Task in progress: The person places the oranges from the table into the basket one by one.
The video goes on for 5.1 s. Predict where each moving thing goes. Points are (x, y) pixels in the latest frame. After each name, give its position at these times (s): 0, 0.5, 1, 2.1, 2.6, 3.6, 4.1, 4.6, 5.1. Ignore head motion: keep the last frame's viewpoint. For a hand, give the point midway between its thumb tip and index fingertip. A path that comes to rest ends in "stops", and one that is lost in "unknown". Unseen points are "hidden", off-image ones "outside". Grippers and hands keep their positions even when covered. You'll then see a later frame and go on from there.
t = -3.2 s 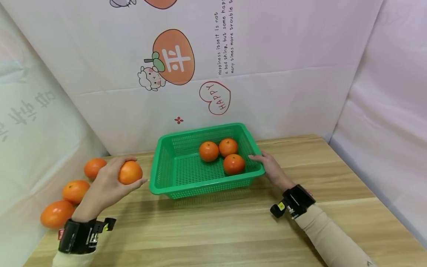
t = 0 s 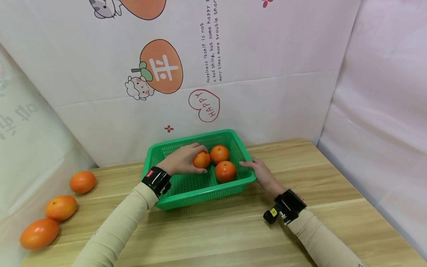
orange: (201, 159) (203, 165) (205, 175) (204, 178) (202, 178) stops
left hand: (211, 163) (215, 169) (217, 178) (216, 180) (214, 180) (214, 174) (211, 165) (196, 145) (172, 132)

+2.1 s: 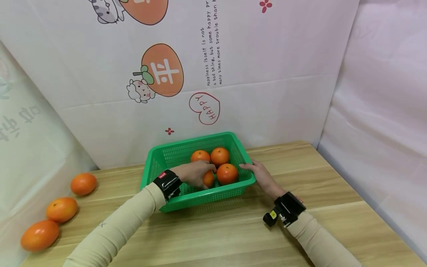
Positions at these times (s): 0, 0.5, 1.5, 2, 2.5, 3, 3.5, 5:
left hand: (216, 182) (214, 182) (214, 176) (211, 167) (196, 147) (173, 134) (142, 138) (96, 177)

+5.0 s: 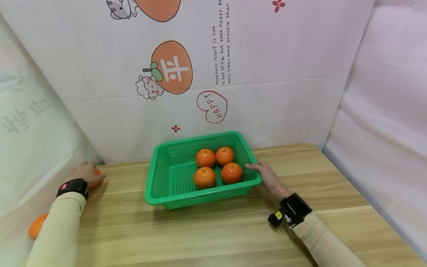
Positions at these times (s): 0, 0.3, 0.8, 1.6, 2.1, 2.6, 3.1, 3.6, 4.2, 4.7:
orange: (92, 178) (93, 178) (91, 180) (95, 180) (102, 173) (121, 154) (138, 149) (151, 152) (169, 157) (180, 153)
left hand: (101, 172) (103, 175) (103, 178) (106, 179) (114, 172) (135, 157) (151, 152) (164, 154) (183, 159) (193, 157)

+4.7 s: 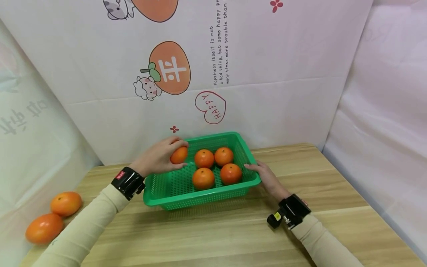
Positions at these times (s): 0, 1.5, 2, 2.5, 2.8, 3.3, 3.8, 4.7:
orange: (177, 154) (186, 159) (184, 162) stops
left hand: (191, 158) (199, 164) (197, 165) (197, 166) (197, 166) (197, 166) (198, 164) (203, 160)

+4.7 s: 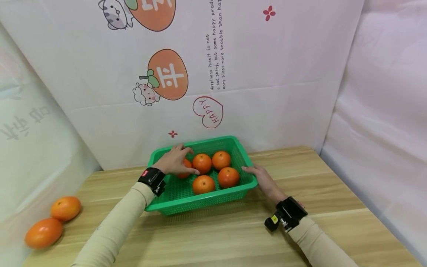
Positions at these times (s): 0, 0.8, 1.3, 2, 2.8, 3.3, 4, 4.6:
orange: (66, 208) (66, 208) (66, 208) (66, 208) (67, 211) (68, 209) (73, 203) (94, 184)
left hand: (200, 164) (183, 143) (132, 137) (95, 176) (82, 204) (82, 206) (85, 199) (107, 181)

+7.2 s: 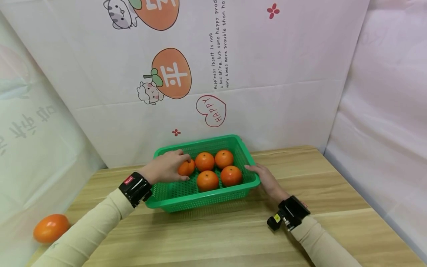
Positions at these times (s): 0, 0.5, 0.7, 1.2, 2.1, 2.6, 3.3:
orange: (181, 168) (186, 171) (187, 172) (187, 177) (188, 183) stops
left hand: (194, 171) (199, 173) (200, 176) (201, 182) (200, 188) stops

